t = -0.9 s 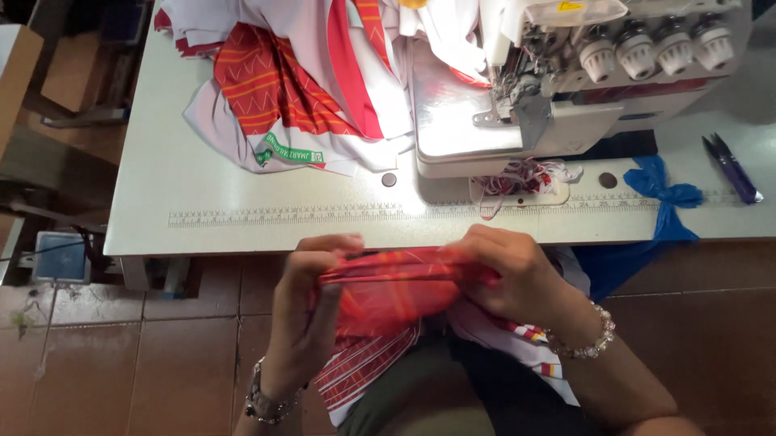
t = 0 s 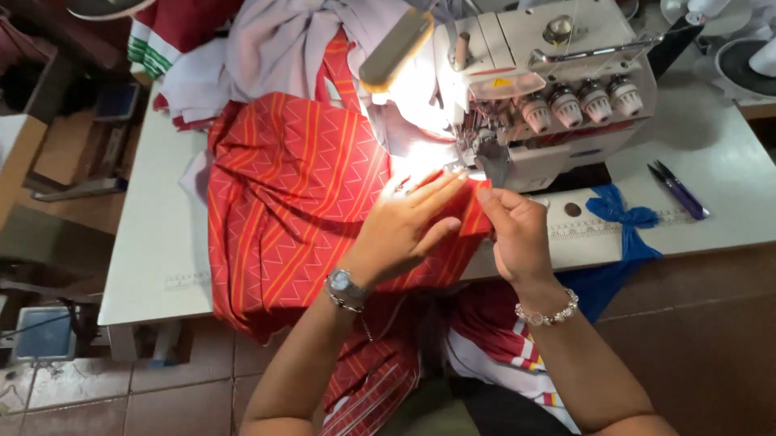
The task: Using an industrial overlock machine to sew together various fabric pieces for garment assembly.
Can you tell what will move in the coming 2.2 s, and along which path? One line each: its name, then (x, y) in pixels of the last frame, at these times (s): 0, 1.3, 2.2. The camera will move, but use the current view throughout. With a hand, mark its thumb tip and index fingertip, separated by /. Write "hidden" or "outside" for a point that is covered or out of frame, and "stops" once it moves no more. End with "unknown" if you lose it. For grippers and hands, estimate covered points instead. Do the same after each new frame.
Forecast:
white fabric piece with red, yellow and black print: (507, 345) (530, 337) (617, 298)
left hand: (457, 224)/(466, 183) (498, 307)/(498, 302) (480, 302)/(496, 287)
right hand: (483, 193)/(470, 199) (552, 319)/(552, 310) (710, 292)/(693, 285)

